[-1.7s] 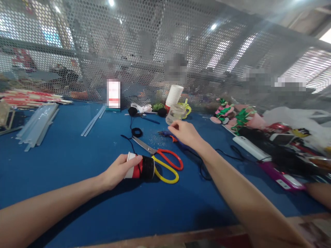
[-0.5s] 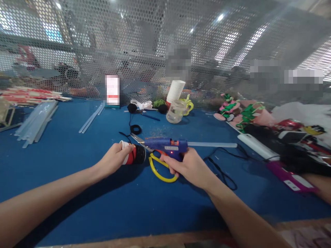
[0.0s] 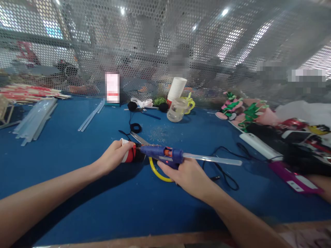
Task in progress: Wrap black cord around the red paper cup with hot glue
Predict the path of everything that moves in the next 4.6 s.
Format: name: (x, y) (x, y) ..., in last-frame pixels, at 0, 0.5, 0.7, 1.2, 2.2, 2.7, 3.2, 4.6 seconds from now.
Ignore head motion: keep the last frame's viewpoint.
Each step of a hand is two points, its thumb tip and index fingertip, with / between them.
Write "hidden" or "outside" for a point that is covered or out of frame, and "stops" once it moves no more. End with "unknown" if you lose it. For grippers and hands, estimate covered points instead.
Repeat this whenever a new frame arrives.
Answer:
blue hot glue gun: (164, 154) (164, 159) (163, 160) (163, 160) (163, 162) (162, 165) (162, 166) (164, 157)
right hand: (160, 162)/(159, 164) (161, 165)/(163, 170) (161, 166)/(160, 168) (160, 164)/(158, 165) (160, 167)/(159, 168) (159, 169)/(160, 174) (160, 171)/(161, 175) (160, 163)/(162, 167)

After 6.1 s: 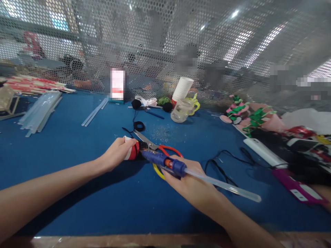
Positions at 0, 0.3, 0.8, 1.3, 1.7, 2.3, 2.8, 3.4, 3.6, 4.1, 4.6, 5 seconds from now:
red and white paper cup wrapped in black cord: (134, 149) (135, 149) (135, 149) (136, 151) (136, 151) (137, 152) (137, 151) (137, 153) (138, 154) (145, 165) (145, 165) (142, 164)
blue hot glue gun: (167, 163) (165, 167) (165, 167) (169, 156) (169, 154) (169, 155) (176, 152) (182, 129) (179, 133) (187, 135) stops
black cord: (138, 127) (138, 127) (138, 127) (138, 127) (138, 127) (138, 127) (138, 127) (138, 127) (138, 127) (139, 136) (147, 137) (152, 133)
left hand: (136, 141)/(138, 150) (135, 140)/(135, 148) (134, 140)/(134, 149) (138, 142)/(135, 154) (139, 143)/(132, 154) (140, 143)/(132, 155) (138, 142)/(137, 153) (137, 142)/(135, 154) (139, 144)/(133, 156) (146, 161)/(134, 173) (146, 157)/(138, 169) (143, 150)/(143, 159)
right hand: (165, 167)/(165, 171) (165, 172)/(163, 175) (165, 171)/(164, 176) (165, 161)/(167, 165) (166, 160)/(165, 164) (165, 160)/(167, 166) (169, 161)/(173, 168) (182, 130)/(183, 138) (181, 133)/(186, 140) (142, 141)/(145, 163) (153, 136)/(147, 140) (163, 129)/(156, 134)

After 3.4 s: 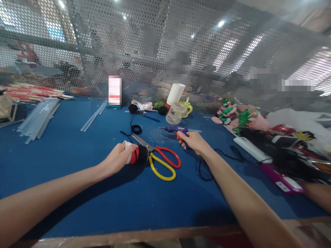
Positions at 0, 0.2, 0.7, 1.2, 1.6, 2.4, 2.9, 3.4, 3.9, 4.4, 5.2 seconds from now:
red and white paper cup wrapped in black cord: (136, 154) (137, 155) (143, 165) (144, 165) (141, 164) (148, 171) (148, 170) (146, 169) (146, 167) (149, 160) (146, 147)
blue hot glue gun: (177, 131) (175, 135) (181, 136) stops
black cord: (135, 130) (135, 130) (138, 139) (145, 140) (149, 136) (145, 139) (143, 142) (141, 145) (140, 145) (142, 140) (138, 128)
left hand: (136, 145)/(134, 155) (138, 146)/(132, 158) (144, 161)/(134, 173) (145, 157)/(137, 169) (142, 151)/(142, 160) (148, 164)/(138, 177) (146, 164)/(137, 178) (145, 162)/(136, 176) (145, 159)/(140, 173) (149, 149)/(143, 160) (143, 137)/(145, 145)
right hand: (177, 132)/(179, 140) (177, 135)/(181, 141) (140, 142)/(143, 163) (150, 138)/(145, 142) (159, 132)/(153, 136) (149, 137)/(146, 142) (145, 143)/(143, 149) (142, 147)/(141, 154) (141, 147)/(143, 157) (144, 143)/(148, 152) (144, 157)/(152, 139)

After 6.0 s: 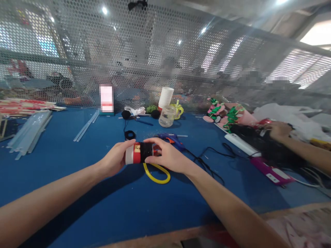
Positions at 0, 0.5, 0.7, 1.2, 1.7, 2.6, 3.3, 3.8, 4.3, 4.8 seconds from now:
red and white paper cup wrapped in black cord: (139, 153) (140, 159) (142, 161) (141, 162) (135, 154) (132, 150) (134, 155) (132, 156) (128, 150) (132, 154)
blue hot glue gun: (172, 139) (172, 139) (172, 139) (172, 139) (169, 138) (172, 139) (170, 138) (164, 133) (164, 135) (162, 148)
scissors with red and yellow handles: (156, 172) (156, 172) (156, 172) (156, 172) (156, 172) (154, 161) (166, 163) stops
left hand: (138, 142)/(141, 148) (142, 150)/(143, 159) (142, 151)/(143, 161) (141, 152)/(141, 164) (134, 148)/(130, 161) (130, 141)/(130, 152) (133, 146)/(131, 159) (136, 150)/(125, 163) (128, 142)/(120, 152) (131, 146)/(129, 157)
right hand: (145, 160)/(143, 143) (144, 163)/(137, 148) (151, 150)/(143, 143) (159, 139)/(149, 136) (173, 143)/(172, 141) (160, 167)/(151, 150) (174, 144)/(174, 141) (163, 145)/(163, 143) (162, 147)/(158, 144) (158, 157)/(158, 159)

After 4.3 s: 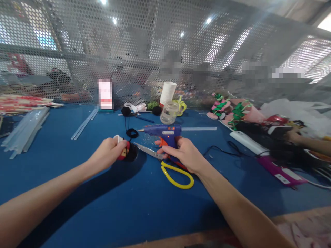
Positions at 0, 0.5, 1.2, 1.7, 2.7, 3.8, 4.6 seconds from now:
blue hot glue gun: (165, 134) (164, 148) (160, 157) (158, 160) (156, 162) (159, 162) (162, 158)
left hand: (126, 141)/(117, 152) (130, 145)/(127, 157) (130, 144)/(130, 157) (130, 143)/(130, 156) (130, 143)/(129, 155) (131, 145)/(124, 158) (131, 147)/(123, 159)
right hand: (163, 146)/(159, 143) (159, 157)/(159, 159) (159, 163)/(161, 167) (159, 165)/(163, 169) (159, 166)/(161, 169) (161, 167)/(165, 171) (162, 164)/(163, 166)

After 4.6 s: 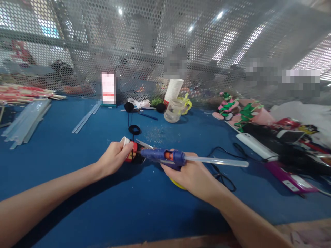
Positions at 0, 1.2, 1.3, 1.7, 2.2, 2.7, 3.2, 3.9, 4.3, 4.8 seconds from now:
blue hot glue gun: (167, 157) (166, 155) (167, 154) (165, 151) (165, 152) (162, 162) (162, 162) (164, 149) (166, 142) (174, 133)
left hand: (133, 144)/(125, 156) (133, 143)/(124, 156) (133, 144)/(122, 155) (133, 145)/(122, 157) (133, 145)/(122, 157) (132, 139)/(132, 152) (132, 139)/(131, 152) (133, 144)/(122, 155) (133, 146)/(122, 157) (133, 148)/(122, 161)
right hand: (165, 163)/(166, 166) (165, 161)/(166, 165) (166, 159)/(165, 162) (166, 157)/(162, 159) (163, 158)/(166, 163) (163, 167)/(165, 171) (163, 166)/(166, 171) (162, 156)/(162, 159) (162, 150)/(166, 154) (174, 132)/(177, 141)

